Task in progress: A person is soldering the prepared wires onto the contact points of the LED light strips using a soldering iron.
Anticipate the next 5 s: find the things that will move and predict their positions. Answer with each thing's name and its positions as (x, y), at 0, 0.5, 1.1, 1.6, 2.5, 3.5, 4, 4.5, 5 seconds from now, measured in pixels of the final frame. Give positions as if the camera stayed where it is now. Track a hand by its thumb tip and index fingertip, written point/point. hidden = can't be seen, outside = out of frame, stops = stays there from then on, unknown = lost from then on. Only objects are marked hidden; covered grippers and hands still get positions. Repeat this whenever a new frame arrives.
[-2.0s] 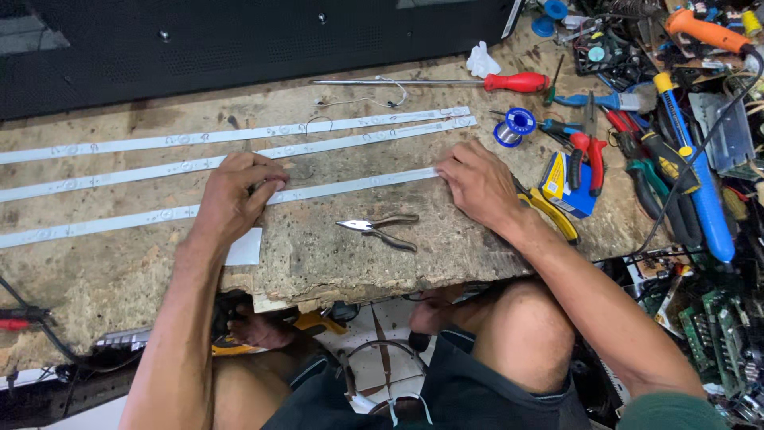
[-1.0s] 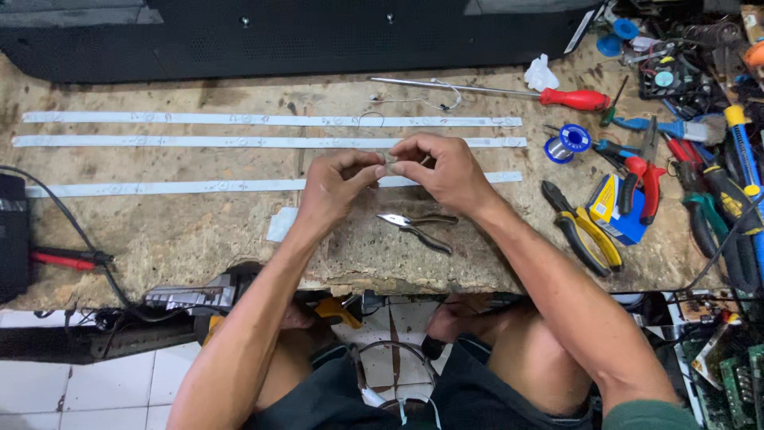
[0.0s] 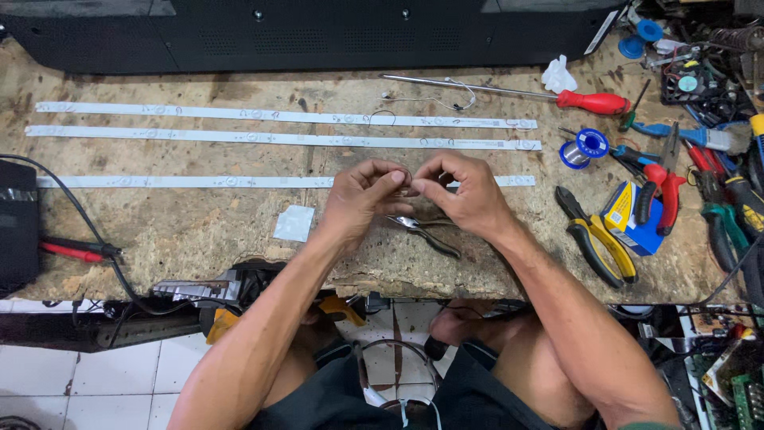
yellow and black cutting pliers: (592, 232) (592, 232) (592, 232) (592, 232) (592, 232) (592, 232) (586, 229) (549, 199) (452, 177)
thin wire with white connector: (406, 190) (406, 188) (393, 211) (392, 193) (368, 181) (402, 187) (411, 189) (420, 190) (429, 192)
left hand: (401, 173)/(402, 171) (397, 186)/(397, 182) (393, 200)/(392, 195) (379, 179)/(390, 179) (325, 160)/(329, 157) (385, 192)/(390, 195) (390, 190)/(398, 188) (402, 193)/(417, 189) (418, 201)/(425, 197)
right hand: (414, 180)/(413, 178) (419, 188)/(414, 185) (393, 208)/(398, 194) (402, 193)/(403, 179) (416, 191)/(407, 185) (417, 180)/(415, 186) (582, 250)/(602, 253) (514, 213)/(519, 221) (435, 198)/(437, 192)

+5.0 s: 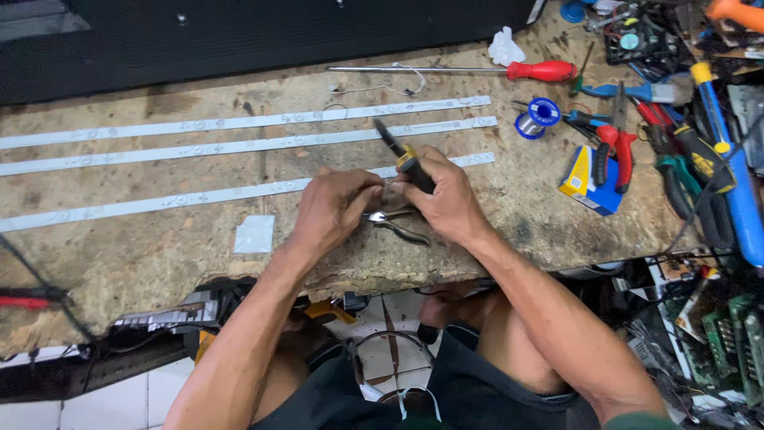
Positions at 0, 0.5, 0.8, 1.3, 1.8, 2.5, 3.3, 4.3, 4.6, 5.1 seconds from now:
yellow and black cutting pliers: (408, 162) (508, 134) (484, 133) (543, 173) (595, 176) (595, 176) (595, 176) (595, 176) (595, 176) (562, 160)
thin wire with white connector: (389, 180) (396, 189) (400, 194) (408, 203) (437, 186) (447, 180) (439, 174) (440, 173) (448, 170) (438, 172)
white LED strip: (233, 193) (230, 190) (232, 181) stops
left hand: (379, 191)/(386, 186) (364, 190)/(368, 186) (355, 184)/(358, 181) (404, 177)/(410, 171) (447, 161)/(454, 157) (451, 151)/(451, 153) (438, 149)/(439, 149) (438, 149)/(438, 150) (439, 146)/(440, 146) (429, 139)/(432, 136)
right hand: (396, 186)/(397, 180) (497, 157)/(506, 154) (482, 157)/(495, 155) (529, 193)/(547, 194) (465, 162)/(458, 151) (472, 153)/(479, 150) (463, 152)/(472, 151) (466, 152)/(470, 151) (486, 153)/(494, 145) (524, 171)/(541, 176)

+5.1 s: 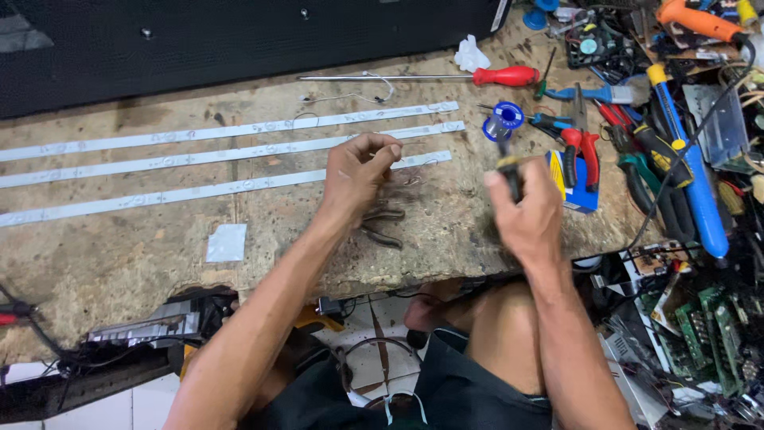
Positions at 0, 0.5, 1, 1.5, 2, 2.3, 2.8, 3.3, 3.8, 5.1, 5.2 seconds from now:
yellow and black cutting pliers: (507, 167) (426, 176) (428, 175) (426, 184) (486, 170) (456, 169) (433, 173) (425, 174) (415, 194) stops
thin wire with white connector: (406, 180) (390, 179) (394, 178) (398, 188) (339, 133) stops
left hand: (395, 149)/(398, 146) (394, 147)/(397, 143) (396, 150)/(397, 143) (402, 153)/(405, 149) (331, 139)/(334, 133) (398, 197)/(402, 191) (405, 209)/(408, 204) (393, 205)/(398, 199) (381, 184)/(380, 178) stops
right hand: (491, 176)/(507, 181) (423, 195)/(436, 193) (423, 191)/(440, 194) (417, 201)/(438, 202) (469, 187)/(484, 191) (425, 198)/(427, 195) (410, 200)/(413, 198) (407, 200)/(410, 199) (418, 216)/(431, 210) (424, 212)/(440, 217) (424, 215)/(442, 220)

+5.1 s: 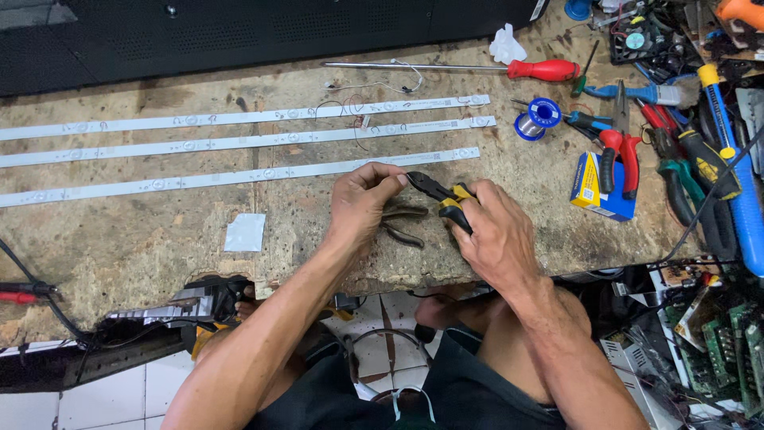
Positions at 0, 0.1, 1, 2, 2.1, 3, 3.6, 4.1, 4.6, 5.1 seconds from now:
small dark-handled needle-nose pliers: (398, 223) (398, 223) (399, 229) (370, 185) (372, 190) (376, 190) stops
left hand: (406, 180)/(408, 175) (405, 181)/(409, 175) (402, 226)/(381, 215) (365, 194)/(360, 183) (368, 197)/(358, 198) (370, 205)/(359, 197) (376, 202)/(361, 201) (375, 210)/(362, 206) (377, 212)/(364, 206) (376, 205)/(367, 204)

